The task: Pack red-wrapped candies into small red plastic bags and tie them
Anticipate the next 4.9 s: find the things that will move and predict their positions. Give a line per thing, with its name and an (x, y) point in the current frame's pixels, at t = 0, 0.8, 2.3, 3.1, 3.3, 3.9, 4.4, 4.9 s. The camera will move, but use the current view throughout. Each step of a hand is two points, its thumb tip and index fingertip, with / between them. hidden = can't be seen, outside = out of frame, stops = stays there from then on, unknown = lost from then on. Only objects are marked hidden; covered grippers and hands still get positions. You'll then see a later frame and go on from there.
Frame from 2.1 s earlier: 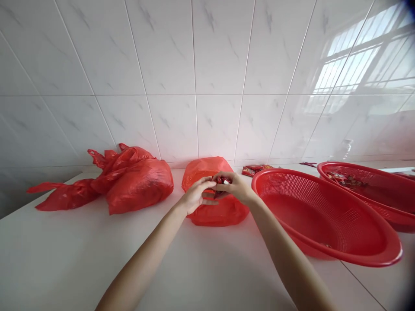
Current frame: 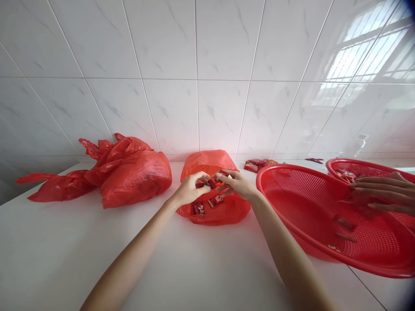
handful of red-wrapped candies: (211, 182) (214, 182) (206, 201) (206, 201) (206, 201) (206, 201) (210, 203) (211, 204)
red candy with white lettering and white ends: hidden (222, 180) (229, 162) (214, 161) (213, 161) (217, 173) (222, 201) (222, 201)
left hand: (212, 188)/(213, 182) (208, 179)/(211, 178) (226, 183)/(221, 163) (209, 166)/(209, 170) (209, 166)/(206, 170) (211, 195)/(213, 196) (208, 208)/(215, 206) (203, 208)/(218, 201)
right hand: (217, 175)/(216, 179) (220, 167)/(216, 176) (230, 160)/(230, 160) (222, 166)/(221, 179) (223, 164)/(223, 180) (224, 175)/(226, 181) (225, 189)/(220, 190) (227, 200)/(220, 201)

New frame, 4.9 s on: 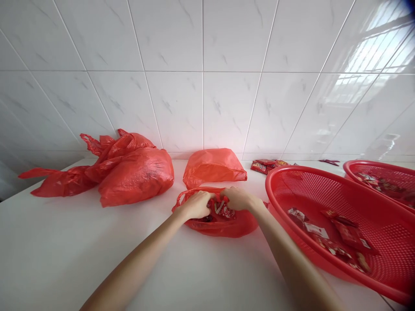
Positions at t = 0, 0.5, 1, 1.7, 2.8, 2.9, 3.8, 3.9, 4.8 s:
handful of red-wrapped candies: (215, 209) (212, 208) (209, 208) (205, 214) stops
red candy with round white label and gold ends: hidden hidden (219, 195) (216, 190) (219, 181) (220, 181) (222, 175) stops
left hand: (206, 210)/(222, 203) (207, 202)/(217, 192) (211, 204)/(218, 193) (217, 206)/(216, 200) (221, 193)/(218, 199) (221, 194)/(220, 201) (227, 194)/(230, 200) (228, 197)/(233, 199) (228, 191)/(234, 184)
right hand: (232, 203)/(224, 204) (227, 203)/(225, 204) (224, 189)/(218, 190) (216, 183)/(216, 177) (224, 172)/(223, 169) (225, 171)/(224, 168) (234, 171)/(229, 164) (233, 171)/(230, 167) (231, 173)/(233, 170)

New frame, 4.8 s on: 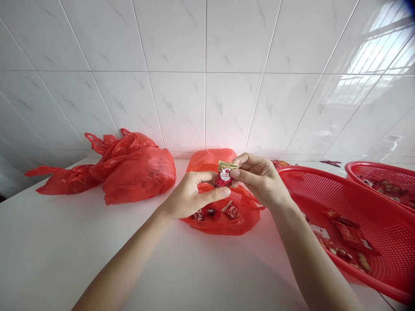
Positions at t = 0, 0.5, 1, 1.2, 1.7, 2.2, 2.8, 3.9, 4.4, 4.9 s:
red candy with round white label and gold ends: (224, 175) (225, 175) (225, 175) (225, 176) (217, 179) (220, 179) (218, 189) (224, 173) (229, 180) (234, 177)
left hand: (231, 190)/(236, 183) (229, 188)/(237, 186) (229, 188)/(237, 185) (226, 187)/(231, 186) (218, 179)/(221, 183) (217, 171)/(220, 186) (221, 175)/(199, 192) (225, 182)/(227, 188) (229, 184)/(230, 193) (228, 185)/(231, 198)
right hand: (234, 172)/(236, 170) (234, 176)/(237, 171) (234, 176)/(236, 171) (235, 171)/(235, 175) (225, 188)/(224, 196) (227, 188)/(225, 197) (225, 193)/(226, 197) (229, 178)/(225, 182) (235, 167)/(233, 178) (238, 162)/(235, 171)

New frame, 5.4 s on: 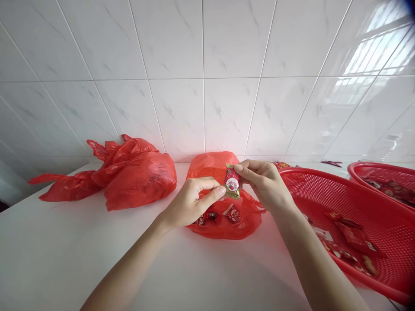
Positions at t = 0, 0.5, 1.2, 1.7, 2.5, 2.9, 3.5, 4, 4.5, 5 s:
red candy with round white label and gold ends: (232, 181) (231, 180) (230, 179) (229, 177) (225, 181) (229, 178) (230, 178) (226, 174) (227, 178) (223, 190)
left hand: (226, 188)/(231, 199) (229, 191)/(229, 200) (227, 187)/(231, 195) (225, 185)/(229, 192) (201, 221)/(206, 217) (214, 199)/(217, 207) (221, 193)/(226, 190) (226, 185)/(215, 200) (227, 186)/(228, 192) (219, 179)/(206, 199)
right hand: (236, 168)/(234, 178) (236, 166)/(232, 174) (236, 165)/(232, 178) (234, 166)/(235, 183) (226, 173)/(232, 187) (229, 170)/(232, 184) (232, 170)/(233, 183) (230, 192)/(231, 189) (230, 192)/(237, 197) (230, 202)/(236, 207)

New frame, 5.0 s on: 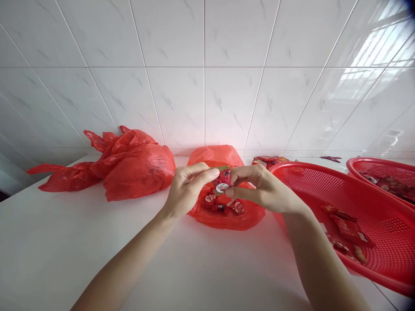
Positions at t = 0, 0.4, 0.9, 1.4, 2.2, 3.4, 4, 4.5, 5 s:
red candy with round white label and gold ends: (222, 181) (224, 178) (223, 182) (221, 181) (224, 174) (227, 169) (233, 166) (222, 211) (222, 211)
left hand: (218, 170)/(205, 189) (219, 168)/(213, 186) (218, 170)/(216, 183) (218, 172)/(215, 186) (216, 171)/(221, 176) (216, 170)/(221, 177) (209, 211)/(215, 205) unknown
right hand: (228, 193)/(235, 198) (225, 191)/(229, 193) (222, 200)/(229, 200) (219, 188)/(220, 188) (219, 187)/(225, 185) (232, 176)/(231, 173) (237, 169)/(232, 165) (260, 171)/(254, 161) (254, 205)/(245, 196)

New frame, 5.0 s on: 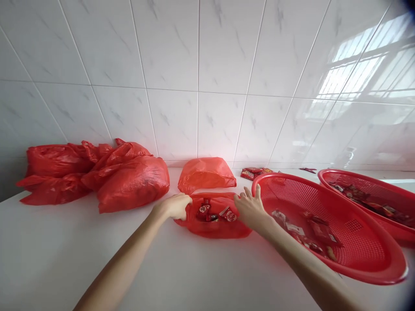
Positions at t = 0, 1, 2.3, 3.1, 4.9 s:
dark red candy with white pattern: hidden hidden hidden (214, 203) (228, 213)
left hand: (182, 218)/(190, 210) (180, 214)/(196, 207) (205, 215)/(209, 217) (210, 208)/(219, 199) (220, 228)/(216, 233)
right hand: (243, 212)/(234, 205) (209, 204)/(206, 210) (231, 216)/(217, 212) (224, 215)/(219, 197) (228, 214)/(221, 206)

